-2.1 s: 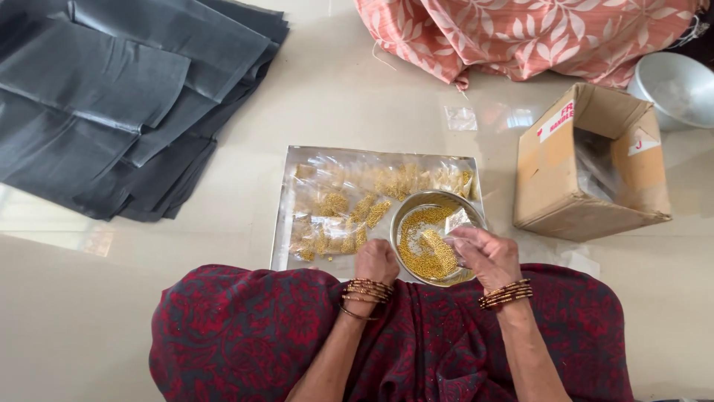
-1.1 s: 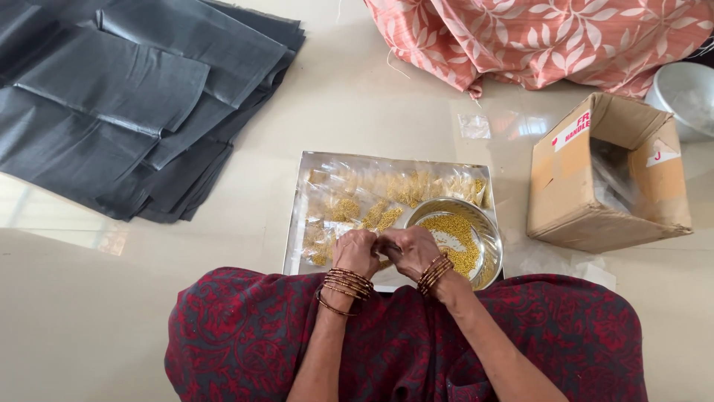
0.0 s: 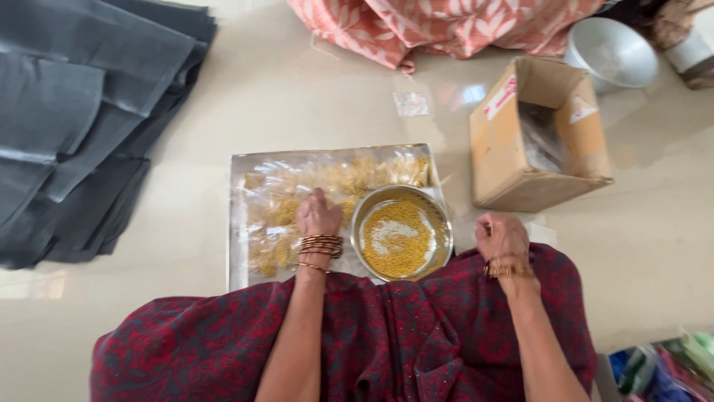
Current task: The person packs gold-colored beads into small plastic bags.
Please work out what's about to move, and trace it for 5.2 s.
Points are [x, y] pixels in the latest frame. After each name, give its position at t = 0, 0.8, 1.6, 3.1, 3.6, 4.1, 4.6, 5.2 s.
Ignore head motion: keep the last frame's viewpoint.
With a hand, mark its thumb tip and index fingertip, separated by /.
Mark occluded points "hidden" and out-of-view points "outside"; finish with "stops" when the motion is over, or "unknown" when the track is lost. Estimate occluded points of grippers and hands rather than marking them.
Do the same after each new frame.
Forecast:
small clear plastic bag: hidden [480, 212] [407, 248] [385, 256] [378, 253] [398, 253] [387, 259] [367, 233]
left hand: [333, 205]/[325, 200] [329, 202]/[335, 201] [388, 245]/[395, 240] [378, 246]/[379, 251] [362, 247]/[364, 244] [391, 260]/[396, 256] [376, 257]/[379, 257] [341, 233]/[347, 224]
right hand: [476, 225]/[480, 220] [474, 217]/[475, 216] [436, 236]/[429, 234] [380, 268]/[397, 269] [389, 259]/[395, 259] [401, 249]/[408, 241] [390, 275]/[386, 263] [425, 229]/[418, 222]

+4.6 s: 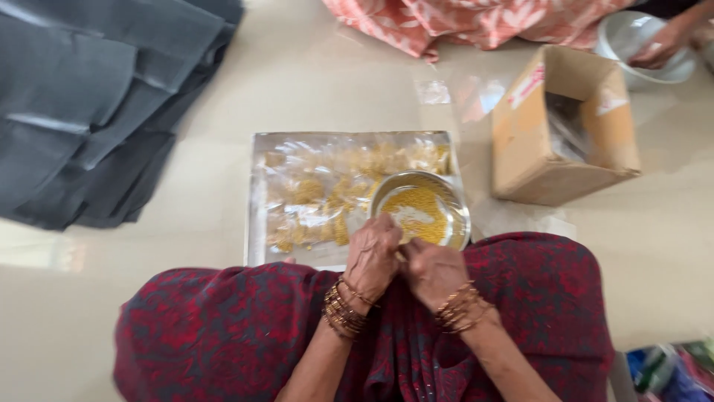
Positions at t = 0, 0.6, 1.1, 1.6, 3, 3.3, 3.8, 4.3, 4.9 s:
small clear plastic bag: [403, 243] [385, 217] [361, 205] [372, 201] [420, 229] [419, 231] [420, 234] [398, 218] [381, 203]
left hand: [392, 240]/[396, 240] [359, 216]/[366, 207] [344, 206]/[351, 198] [358, 208]/[362, 200] [408, 238]/[415, 223] [413, 232]/[419, 218] [415, 232]/[421, 221] [387, 217]/[396, 202] [368, 200]/[375, 185]
right hand: [404, 261]/[402, 248] [443, 216]/[436, 209] [407, 227]/[397, 218] [405, 255]/[419, 233] [424, 222]/[425, 219] [424, 218]/[425, 214] [421, 224]/[424, 217] [428, 221]/[428, 214] [394, 238]/[392, 229]

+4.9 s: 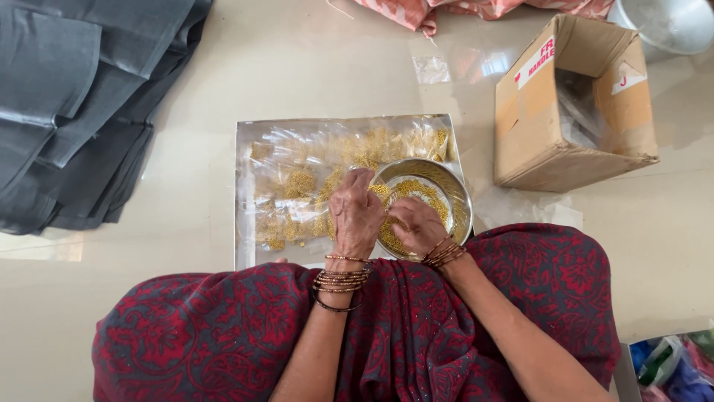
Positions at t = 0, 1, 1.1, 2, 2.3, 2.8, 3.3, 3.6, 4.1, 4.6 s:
small clear plastic bag: [377, 192] [399, 208] [402, 210] [424, 231] [424, 231] [426, 220] [421, 215] [426, 203] [416, 200] [400, 212]
left hand: [364, 189]/[371, 172] [390, 208]/[398, 190] [402, 213]/[400, 192] [414, 227]/[420, 219] [418, 222]/[421, 214] [409, 212]/[414, 198] [410, 205]/[419, 195] [409, 198]/[410, 191] [388, 190]/[414, 202] [379, 190]/[400, 194]
right hand: [393, 224]/[390, 215] [400, 240]/[416, 216] [399, 240]/[413, 228] [422, 216]/[427, 210] [421, 216]/[427, 208] [442, 217]/[445, 207] [432, 218]/[432, 209] [448, 202]/[447, 194] [431, 203]/[430, 199] [414, 227]/[418, 215]

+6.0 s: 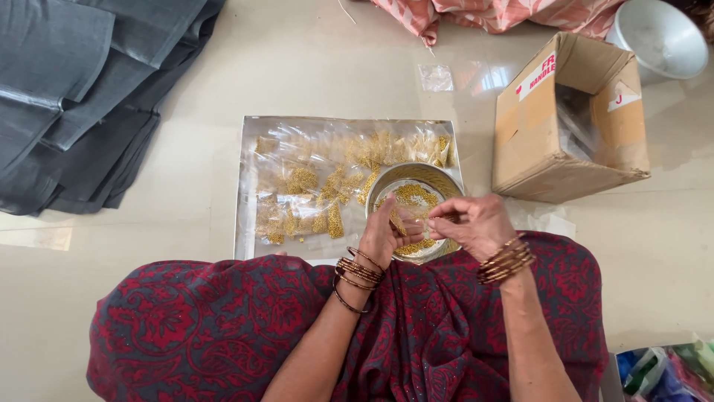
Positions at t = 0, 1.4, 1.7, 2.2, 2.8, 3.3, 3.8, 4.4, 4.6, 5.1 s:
small clear plastic bag: [406, 221] [407, 219] [407, 222] [412, 208] [426, 205] [414, 218] [315, 203] [335, 209] [342, 210] [331, 207]
left hand: [387, 194]/[406, 213] [396, 195]/[412, 220] [398, 196]/[415, 217] [393, 188]/[413, 202] [414, 195]/[420, 200] [420, 225]/[417, 213] [323, 189]/[324, 191] [323, 205]/[317, 201] [329, 208]/[315, 198] [383, 201]/[378, 197]
right hand: [431, 219]/[430, 213] [428, 214]/[424, 208] [421, 217]/[415, 210] [423, 220]/[435, 211] [451, 212]/[451, 211] [433, 220]/[432, 215] [490, 204]/[490, 197] [493, 225]/[499, 214] [489, 214]/[489, 210] [507, 212]/[503, 216]

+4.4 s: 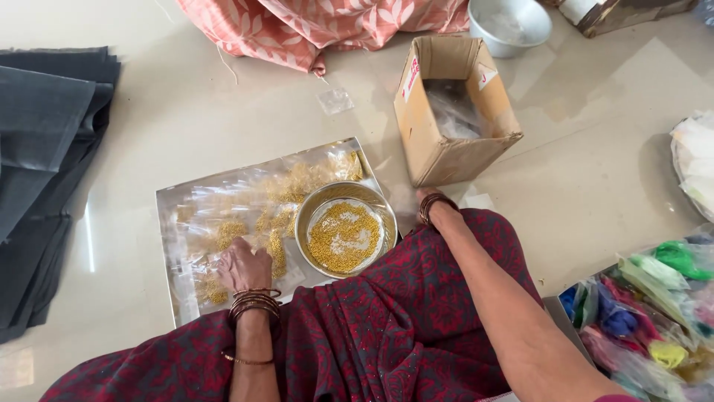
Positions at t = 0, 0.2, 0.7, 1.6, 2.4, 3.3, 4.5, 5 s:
small clear plastic bag: hidden [412, 200] [409, 198] [374, 259] [345, 240] [345, 246] [331, 245] [322, 244]
left hand: [256, 250]/[250, 249] [260, 253]/[243, 248] [303, 231]/[299, 228] [353, 246]/[356, 251] [319, 230]/[326, 234] [352, 246]/[336, 235] [318, 244]/[320, 236] [316, 244]/[316, 238]
right hand: [425, 215]/[428, 202] [418, 206]/[418, 202] [421, 203]/[420, 207] [385, 239]/[388, 245] [368, 232]/[361, 231] [352, 239]/[360, 244] [347, 260]/[336, 244] [339, 263]/[326, 247]

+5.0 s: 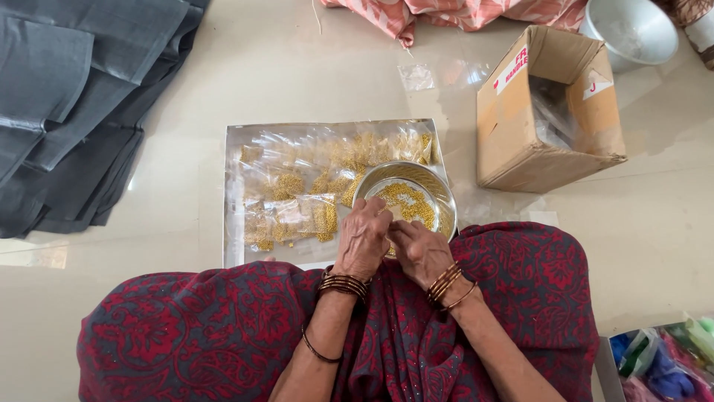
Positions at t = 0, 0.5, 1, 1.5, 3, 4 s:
small clear plastic bag: [388, 227] [366, 212] [360, 210] [360, 208] [407, 227] [366, 206]
left hand: [382, 225]/[386, 220] [360, 213]/[365, 202] [354, 209]/[360, 198] [355, 204]/[360, 196] [402, 234]/[401, 224] [358, 209]/[362, 192]
right hand: [399, 250]/[391, 231] [394, 255]/[410, 229] [392, 232]/[412, 188] [391, 228]/[383, 227] [409, 219]/[410, 215] [388, 240]/[386, 201]

